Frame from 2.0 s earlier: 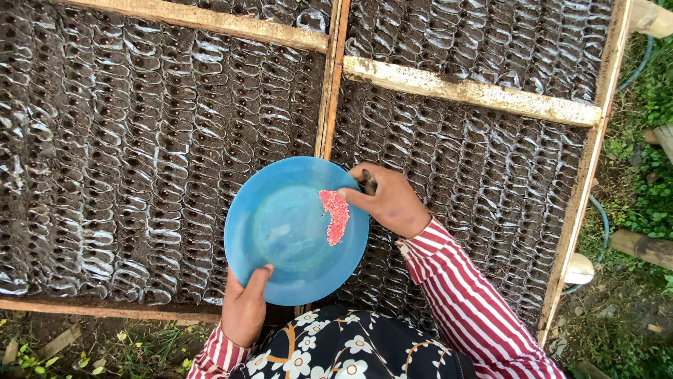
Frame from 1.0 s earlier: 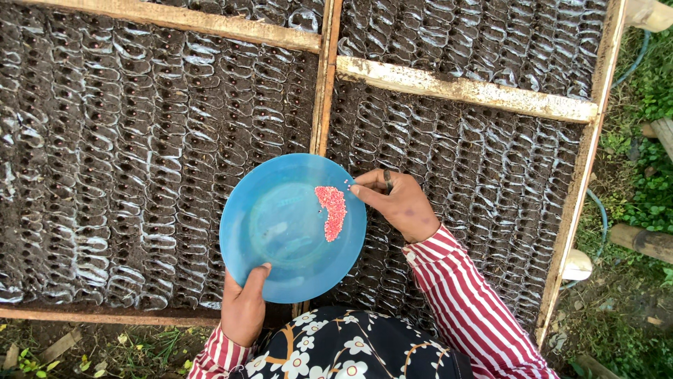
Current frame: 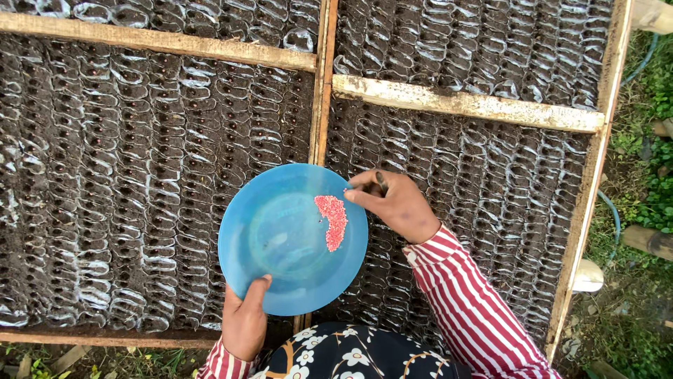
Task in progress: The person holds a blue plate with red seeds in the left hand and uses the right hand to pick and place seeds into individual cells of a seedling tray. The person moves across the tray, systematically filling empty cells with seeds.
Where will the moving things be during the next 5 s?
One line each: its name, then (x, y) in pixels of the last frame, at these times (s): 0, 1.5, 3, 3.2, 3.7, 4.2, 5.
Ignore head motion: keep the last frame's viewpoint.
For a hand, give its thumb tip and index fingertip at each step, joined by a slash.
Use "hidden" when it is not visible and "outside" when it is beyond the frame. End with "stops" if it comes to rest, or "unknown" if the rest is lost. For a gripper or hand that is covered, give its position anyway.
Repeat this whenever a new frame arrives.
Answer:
blue plastic plate with red seeds: (293, 239) (294, 227) (291, 225) (287, 224) (283, 226) stops
thin dark dibbing stick: (382, 182) (405, 141) (400, 114) (428, 120) (407, 132) (404, 134) (433, 124)
left hand: (266, 279)/(260, 262) (273, 281)/(276, 276) (269, 266)/(263, 248) (266, 280)/(271, 272) (261, 287)/(268, 271) (263, 285)/(267, 270) (256, 266)/(242, 244)
right hand: (347, 193)/(347, 189) (373, 143)/(371, 141) (381, 102)/(379, 106) (437, 92)/(408, 117) (414, 112)/(390, 125) (410, 111)/(386, 128) (467, 95)/(427, 117)

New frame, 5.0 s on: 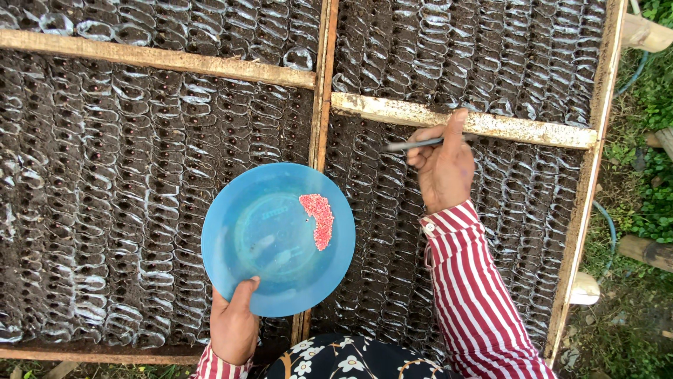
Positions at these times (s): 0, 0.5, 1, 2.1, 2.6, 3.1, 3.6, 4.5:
blue plastic plate with red seeds: (278, 239) (274, 241) (293, 256) (305, 275) (303, 268) (303, 269) (306, 249) (318, 187)
thin dark dibbing stick: (429, 142) (507, 139) (390, 242) (385, 269) (382, 257) (401, 243) (410, 219) (408, 157)
left hand: (253, 280)/(239, 258) (249, 303)/(256, 287) (248, 307)/(258, 282) (263, 305)/(262, 257) (264, 299)/(261, 255) (266, 305)/(261, 263) (271, 283)/(265, 244) (288, 226)/(272, 184)
right hand: (462, 115)/(423, 135) (505, 114)/(489, 118) (364, 246)/(368, 227) (362, 269)/(366, 249) (357, 267)/(360, 238) (376, 246)/(373, 244) (383, 215)/(381, 223) (378, 161)/(381, 160)

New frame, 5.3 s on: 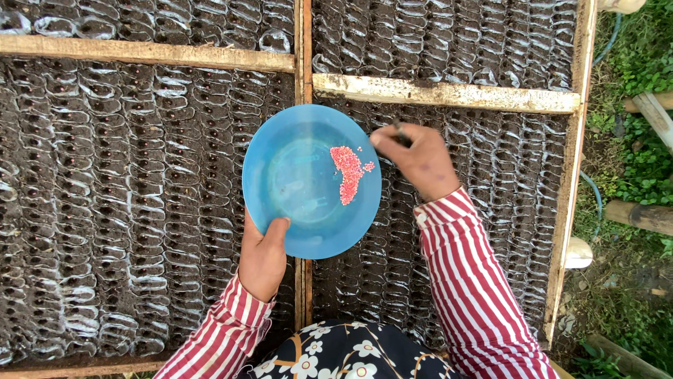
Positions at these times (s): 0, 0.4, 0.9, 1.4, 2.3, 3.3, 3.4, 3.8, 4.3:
blue plastic plate with red seeds: (311, 181) (313, 185) (309, 184) (309, 189) (305, 201) (296, 207) (296, 207) (302, 208) (296, 213)
thin dark dibbing stick: (401, 135) (403, 141) (404, 128) (389, 148) (389, 167) (406, 159) (403, 158) (392, 171) (402, 163)
left hand: (283, 221)/(263, 182) (284, 224)/(266, 182) (279, 225)/(261, 184) (280, 232)/(263, 190) (277, 240)/(263, 200) (270, 250)/(253, 211) (270, 249)/(254, 211) (276, 250)/(259, 210) (270, 254)/(254, 215)
right hand: (375, 134)/(375, 136) (376, 144)/(373, 143) (388, 132)/(388, 127) (366, 153)/(369, 147) (363, 177)/(368, 172) (383, 161)/(380, 166) (382, 162)/(377, 167) (366, 177)/(366, 177) (382, 169)/(380, 177)

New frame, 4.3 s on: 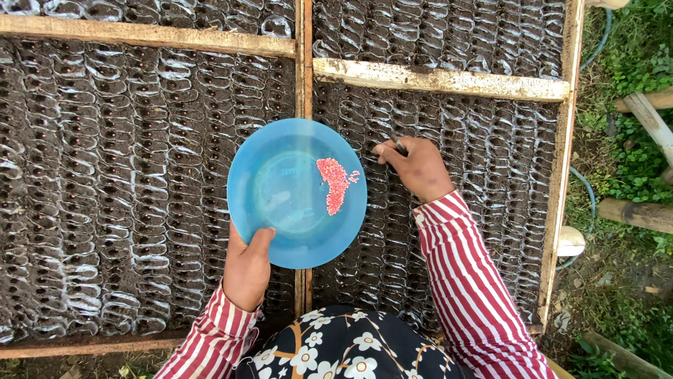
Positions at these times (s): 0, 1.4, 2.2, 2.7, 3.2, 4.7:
blue plastic plate with red seeds: (297, 194) (295, 200) (275, 192) (271, 195) stops
thin dark dibbing stick: (400, 146) (400, 156) (403, 158) (403, 156) (402, 156) (408, 172)
left hand: (271, 233)/(255, 195) (271, 241)/(255, 203) (250, 232)/(231, 200) (245, 236)/(234, 215) (246, 233)/(230, 206) (245, 239)/(230, 212)
right hand: (380, 152)/(379, 161) (384, 162)/(383, 168) (392, 149)/(385, 158) (405, 140)/(390, 154) (396, 143)/(385, 155) (395, 163)/(391, 171)

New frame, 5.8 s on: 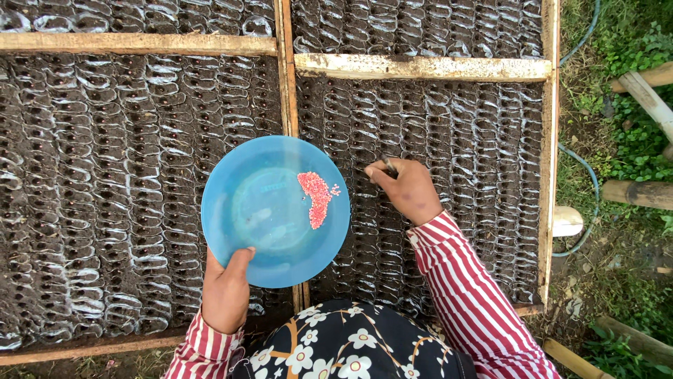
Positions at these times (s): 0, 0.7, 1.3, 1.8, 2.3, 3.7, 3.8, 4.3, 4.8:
thin dark dibbing stick: (389, 168) (387, 179) (384, 182) (391, 183) (390, 187) (390, 186) (385, 191) (386, 188) (390, 183)
right hand: (368, 170)/(367, 172) (358, 185)/(358, 193) (357, 186)/(358, 196) (362, 190)/(362, 198) (370, 187)/(370, 198) (384, 170)/(373, 184) (369, 178)/(364, 189) (374, 173)/(368, 185) (388, 162)/(376, 179)

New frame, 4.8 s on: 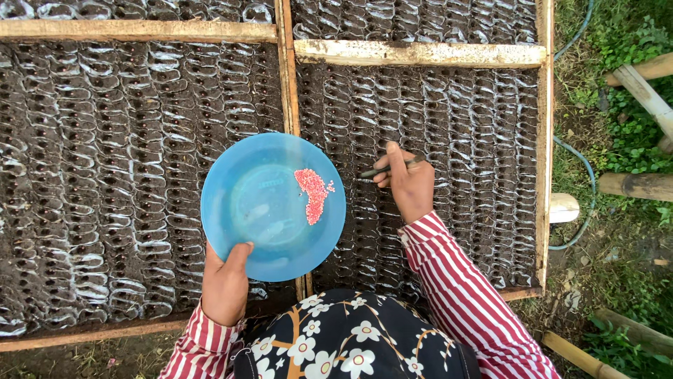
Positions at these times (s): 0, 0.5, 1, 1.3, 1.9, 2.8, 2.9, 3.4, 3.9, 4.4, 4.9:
blue plastic plate with red seeds: (273, 207) (283, 209) (290, 213) (267, 206) (269, 209) (279, 220) (275, 221) (272, 225) (270, 228) (268, 228) (278, 232)
thin dark dibbing stick: (390, 167) (388, 178) (379, 181) (392, 180) (377, 192) (391, 191) (391, 194) (385, 199) (385, 202) (384, 211) (383, 207)
left hand: (247, 244)/(234, 216) (255, 245)/(241, 214) (261, 247)/(247, 211) (242, 245)/(224, 215) (243, 248)/(227, 217) (251, 257)/(235, 221) (248, 258)/(233, 223) (244, 264)/(230, 229) (243, 266)/(231, 233) (242, 267)/(229, 236) (250, 270)/(236, 233)
right hand: (387, 146)/(376, 164) (371, 176)/(364, 180) (355, 185)/(355, 192) (373, 182)/(371, 181) (367, 196)/(366, 189) (364, 198)/(363, 201) (367, 201)/(367, 203) (366, 201)/(376, 196) (366, 207)/(368, 207) (366, 218)/(365, 215) (360, 211)/(357, 207)

